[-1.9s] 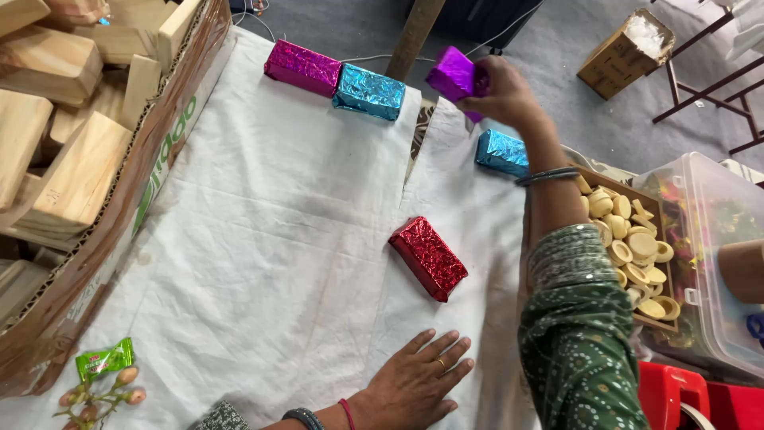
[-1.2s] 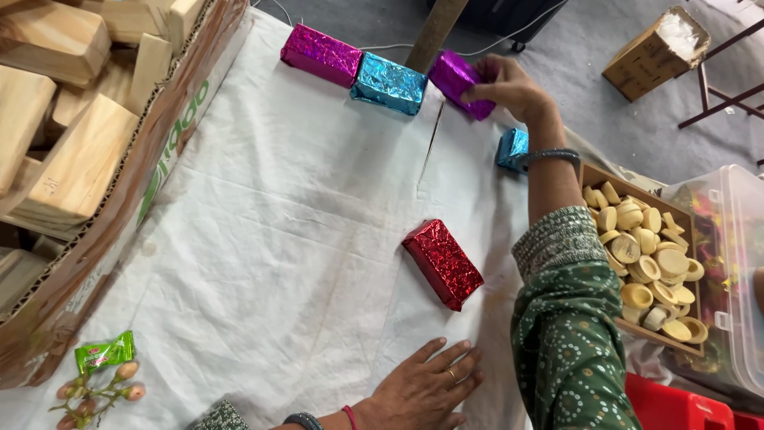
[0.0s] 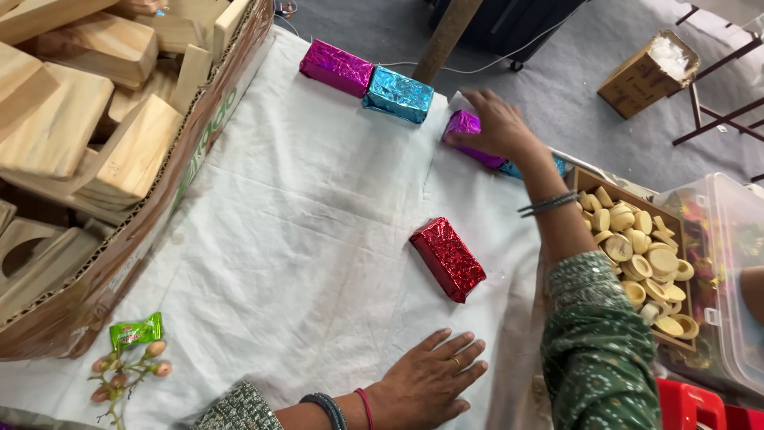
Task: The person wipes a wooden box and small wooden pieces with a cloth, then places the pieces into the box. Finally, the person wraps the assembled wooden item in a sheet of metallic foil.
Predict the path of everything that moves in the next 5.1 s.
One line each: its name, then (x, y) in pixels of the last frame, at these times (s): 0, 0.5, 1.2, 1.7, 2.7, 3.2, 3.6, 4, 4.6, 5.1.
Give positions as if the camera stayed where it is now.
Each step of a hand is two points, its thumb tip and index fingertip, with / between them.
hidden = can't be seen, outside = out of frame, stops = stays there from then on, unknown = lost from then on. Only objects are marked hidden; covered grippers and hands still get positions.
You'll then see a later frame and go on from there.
blue foil-wrapped box: (399, 96) (418, 101) (414, 104) (425, 111) stops
magenta foil-wrapped box: (335, 68) (335, 68) (335, 68) (337, 59) (326, 88) (326, 88) (326, 88) (326, 88) (365, 86) (368, 94)
red foil-wrapped box: (448, 258) (448, 258) (448, 258) (448, 258) (434, 245) (305, 9) (282, 50) (286, 45) (303, 65) (303, 65)
left hand: (465, 407)/(483, 364) (467, 405)/(482, 363) (473, 405)/(488, 363) (471, 398)/(478, 370) (460, 415)/(476, 373) (472, 408)/(493, 383) (467, 391)/(484, 367) (468, 411)/(486, 382) (477, 409)/(490, 391) (464, 416)/(487, 381)
right hand: (447, 142)/(464, 90) (426, 117)/(423, 69) (411, 116)/(414, 66) (354, 82)/(353, 32) (432, 269)/(449, 207) (303, 35)/outside (303, 76)/(302, 34) (301, 83)/(303, 16) (359, 104)/(370, 64) (369, 101)/(393, 46)

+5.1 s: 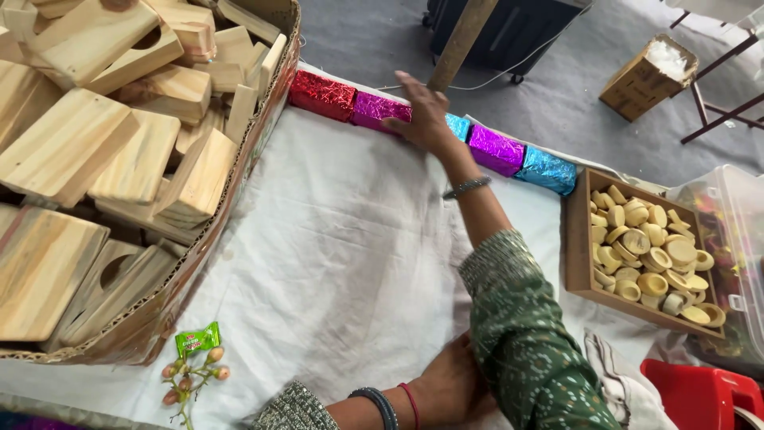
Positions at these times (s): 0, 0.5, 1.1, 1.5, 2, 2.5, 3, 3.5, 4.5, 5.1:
small white wiping cloth: (618, 380) (618, 380) (618, 380) (618, 380) (643, 398) (574, 329) (543, 327) (536, 317) (552, 318) (496, 287)
wooden box with lid: hidden hidden hidden hidden hidden hidden outside outside (488, 304) (466, 301)
left hand: (503, 394)/(520, 360) (506, 404)/(506, 365) (505, 408)/(510, 367) (502, 400)/(515, 358) (474, 412)/(488, 373) (402, 399)/(407, 353) (247, 225)/(223, 190) (102, 156)/(12, 103) (454, 316)/(451, 246) (454, 311)/(440, 241)
right hand: (384, 122)/(400, 73) (430, 145)/(434, 107) (453, 147)/(472, 98) (537, 292)/(540, 278) (612, 410)/(639, 374) (563, 328)/(557, 309) (530, 331)/(528, 310) (527, 324)/(524, 303) (530, 313)/(534, 295) (472, 293)/(475, 283)

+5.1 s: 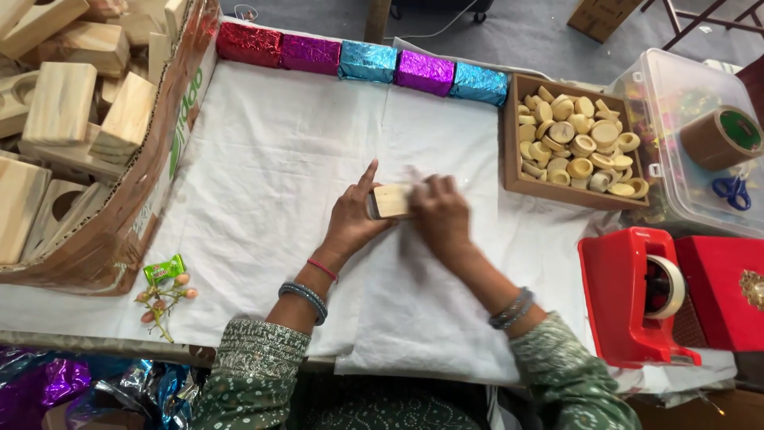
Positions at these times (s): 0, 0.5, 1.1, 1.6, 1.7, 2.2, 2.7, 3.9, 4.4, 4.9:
small white wiping cloth: (418, 183) (456, 195) (459, 186) (402, 211) (389, 226) (488, 181) (468, 200) (436, 227) (428, 201) (433, 206)
wooden box with lid: (394, 201) (409, 187) (415, 205) (396, 186) (389, 185) (425, 194) (395, 175) (375, 212) (384, 197) (396, 170)
left hand: (401, 223)/(375, 157) (396, 198)/(382, 178) (404, 196)/(422, 199) (378, 182)/(408, 194) (363, 176)/(400, 189) (405, 182)/(426, 179) (365, 170)/(385, 157) (341, 166)/(397, 177) (346, 144)/(396, 154) (407, 174)/(409, 149)
right hand: (415, 204)/(415, 193) (454, 190)/(453, 178) (427, 208)/(435, 180) (412, 230)/(395, 211) (395, 252)/(377, 230) (461, 190)/(462, 169) (437, 210)/(435, 195) (417, 234)/(418, 222) (404, 216)/(411, 193) (413, 227)/(407, 210)

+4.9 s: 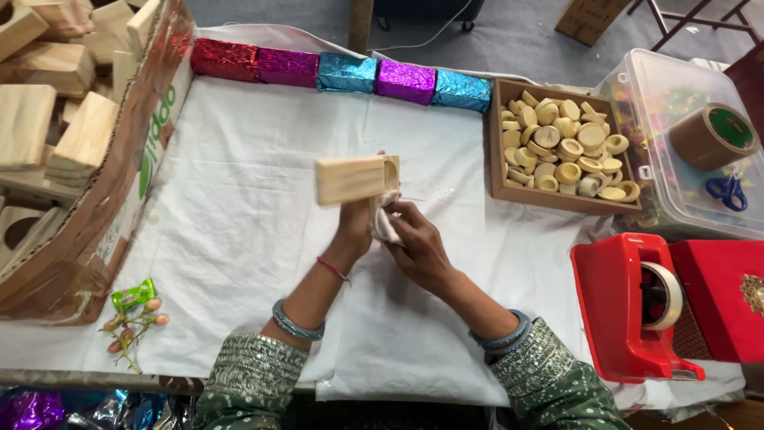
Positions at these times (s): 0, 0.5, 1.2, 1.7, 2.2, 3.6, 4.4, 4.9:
small white wiping cloth: (386, 219) (409, 206) (399, 188) (429, 239) (394, 201) (398, 257) (387, 200) (384, 209)
wooden box with lid: (365, 180) (374, 195) (368, 189) (391, 211) (371, 195) (374, 199) (355, 183) (366, 181)
left hand: (380, 183)/(382, 157) (376, 186)/(398, 193) (377, 182)/(389, 165) (387, 187)/(395, 155) (386, 193)/(399, 203) (359, 179)/(371, 146) (355, 172)/(377, 162) (381, 185)/(398, 188)
right hand: (388, 237)/(381, 220) (414, 204)/(415, 187) (402, 217)/(391, 192) (417, 207)/(404, 202) (411, 210)/(393, 200) (383, 227)/(374, 218) (393, 220)/(382, 200) (388, 227)/(376, 206)

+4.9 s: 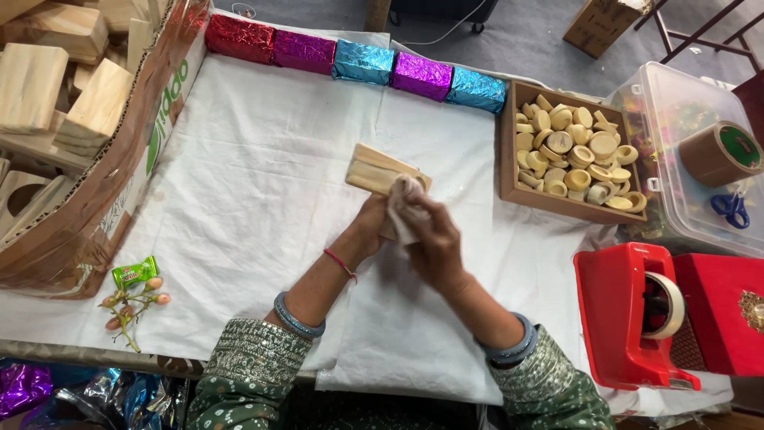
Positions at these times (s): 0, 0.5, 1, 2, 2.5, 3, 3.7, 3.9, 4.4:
small white wiping cloth: (405, 208) (435, 189) (461, 199) (421, 214) (443, 192) (458, 196) (432, 211) (414, 206) (425, 217)
wooden box with lid: (384, 179) (389, 193) (420, 192) (381, 178) (405, 200) (397, 195) (395, 184) (394, 175) (390, 190)
left hand: (399, 184)/(415, 189) (393, 181)/(412, 181) (393, 185)/(413, 170) (344, 157)/(370, 153) (390, 172)/(412, 181) (378, 169)/(395, 179) (365, 163)/(376, 159) (369, 166)/(377, 158) (382, 159)/(394, 156)
right hand: (407, 226)/(398, 204) (435, 205)/(434, 185) (449, 187)/(451, 178) (417, 227)/(418, 204) (434, 205)/(450, 175) (457, 205)/(464, 180) (420, 219)/(425, 200) (396, 238)/(408, 195) (401, 237)/(410, 217)

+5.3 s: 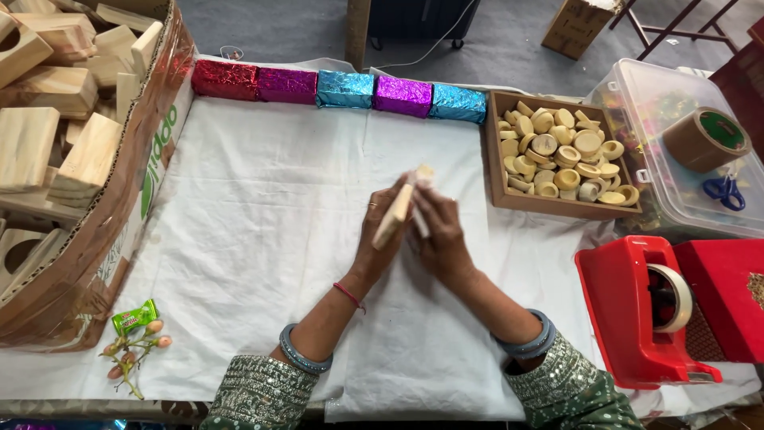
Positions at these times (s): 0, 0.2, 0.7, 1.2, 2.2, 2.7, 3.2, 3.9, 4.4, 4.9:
small white wiping cloth: (417, 201) (398, 224) (446, 209) (390, 219) (395, 217) (421, 198) (439, 216) (429, 212) (403, 211) (427, 196)
wooden box with lid: (400, 205) (395, 193) (412, 202) (397, 187) (392, 186) (398, 207) (418, 201) (398, 226) (393, 208) (408, 225)
left hand: (410, 209)/(404, 174) (392, 195)/(389, 167) (396, 199)/(404, 182) (365, 187)/(380, 177) (359, 184)/(372, 171) (402, 204)/(407, 189) (402, 206)/(409, 190) (388, 197)/(400, 208) (398, 233)/(406, 244) (404, 252)/(403, 250)
right hand: (409, 220)/(414, 190) (399, 254)/(385, 222) (454, 182)/(454, 169) (403, 240)/(387, 223) (401, 237)/(395, 231) (410, 220)/(409, 197) (444, 188)/(437, 173) (427, 219)/(428, 199) (412, 233)/(392, 214) (421, 204)/(416, 174)

